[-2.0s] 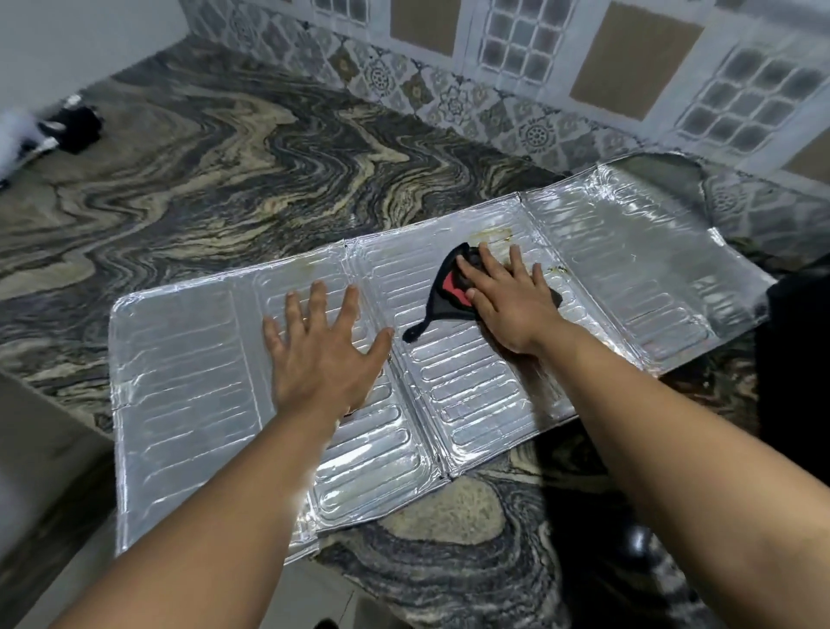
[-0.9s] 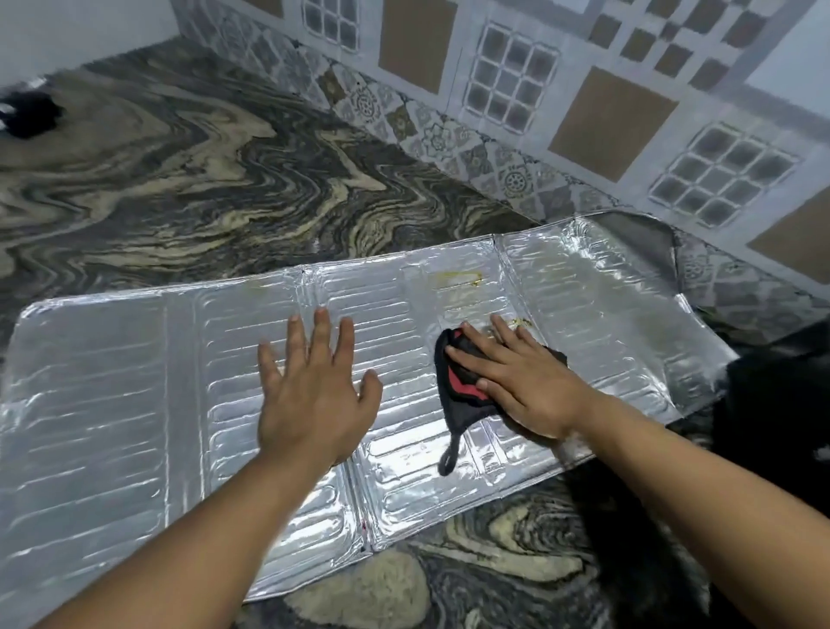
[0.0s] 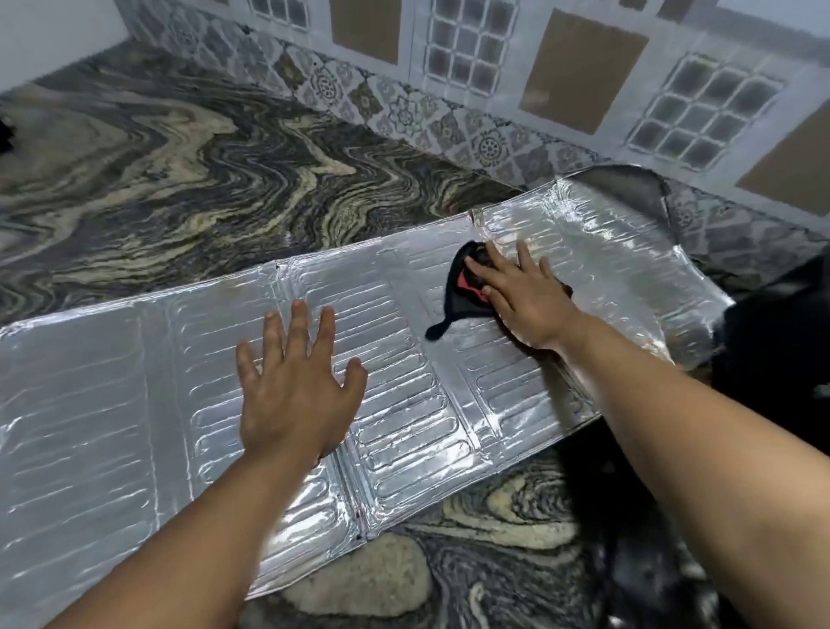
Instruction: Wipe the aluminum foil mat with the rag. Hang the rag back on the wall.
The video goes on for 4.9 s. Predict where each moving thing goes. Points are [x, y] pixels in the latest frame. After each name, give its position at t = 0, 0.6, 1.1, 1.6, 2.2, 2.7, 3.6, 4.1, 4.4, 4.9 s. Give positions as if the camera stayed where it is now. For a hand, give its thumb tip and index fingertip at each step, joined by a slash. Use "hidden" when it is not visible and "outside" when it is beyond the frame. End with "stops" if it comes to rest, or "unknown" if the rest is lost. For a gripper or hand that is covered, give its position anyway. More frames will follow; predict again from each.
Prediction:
black and red rag: [473, 285] [572, 384] [585, 329] [538, 240] [508, 240] [494, 324] [385, 555] [312, 569] [354, 575] [428, 447]
left hand: [356, 355]/[323, 303] [351, 359]/[322, 305] [353, 357]/[323, 304] [355, 353]/[324, 300] [355, 354]/[323, 300] [343, 360]/[333, 313] [384, 465]/[426, 530] [205, 446]/[215, 547] [269, 532]/[333, 451] [331, 356]/[432, 375]
right hand: [486, 286]/[468, 258] [605, 407]/[577, 340] [575, 326]/[631, 321] [531, 242]/[563, 219] [514, 232]/[512, 205] [506, 303]/[510, 257] [446, 498]/[455, 432] [376, 575]/[464, 541] [381, 536]/[422, 561] [549, 478]/[500, 433]

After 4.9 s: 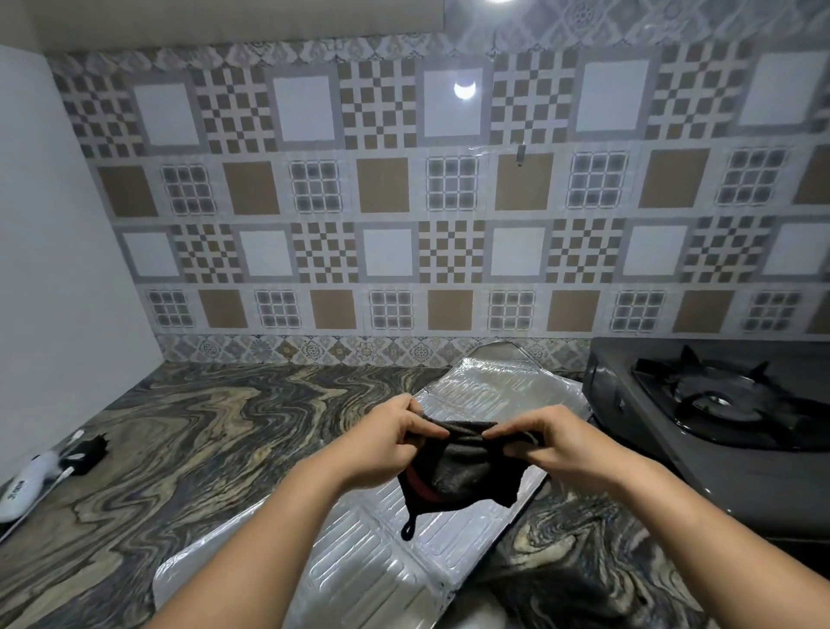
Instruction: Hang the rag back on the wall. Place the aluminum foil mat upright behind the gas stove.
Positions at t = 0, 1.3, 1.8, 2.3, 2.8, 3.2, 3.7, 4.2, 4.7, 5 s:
black and red rag: [463, 467] [518, 183] stops
folding aluminum foil mat: [399, 508] [399, 508] [399, 508] [399, 508] [399, 508] [399, 508] [416, 524] [378, 487] [322, 399] [321, 370]
left hand: [416, 437]/[453, 428] [511, 168]/[498, 162] [492, 219]/[489, 198] [390, 361]/[384, 348] [310, 503]/[300, 483] [317, 515]/[301, 480] [303, 526]/[303, 493] [254, 493]/[267, 450] [145, 390]/[191, 361] [167, 374]/[208, 338]
right hand: [507, 450]/[482, 435] [530, 166]/[528, 160] [532, 232]/[532, 209] [467, 349]/[465, 331] [415, 458]/[404, 432] [413, 447]/[392, 418] [424, 425]/[402, 416] [399, 387]/[379, 374] [396, 302]/[372, 303] [423, 297]/[393, 300]

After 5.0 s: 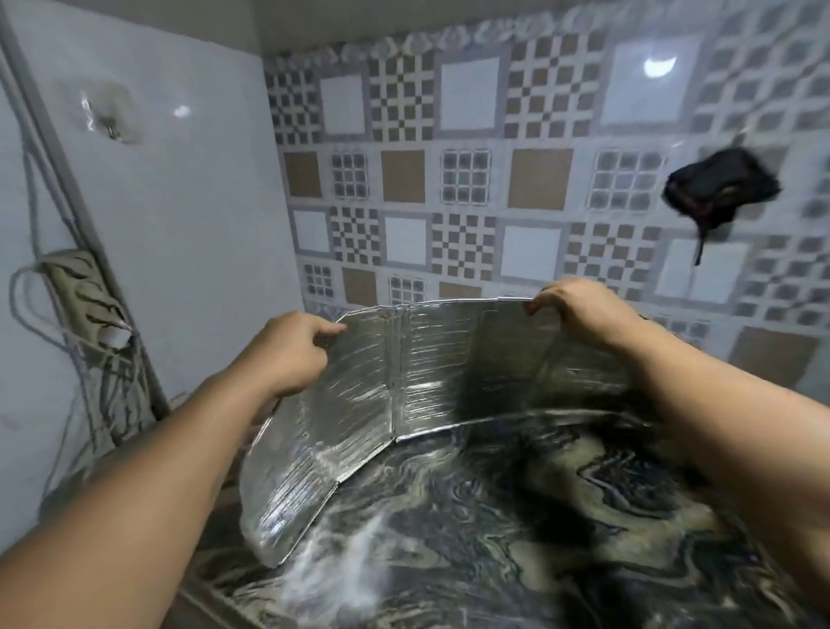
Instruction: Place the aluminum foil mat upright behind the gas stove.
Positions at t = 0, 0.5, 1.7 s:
folding aluminum foil mat: [441, 370] [515, 370] outside
left hand: [310, 349]/[347, 321] [373, 345]/[390, 317] [686, 330]/[689, 306]
right hand: [568, 311]/[530, 309] [651, 304]/[633, 286] outside

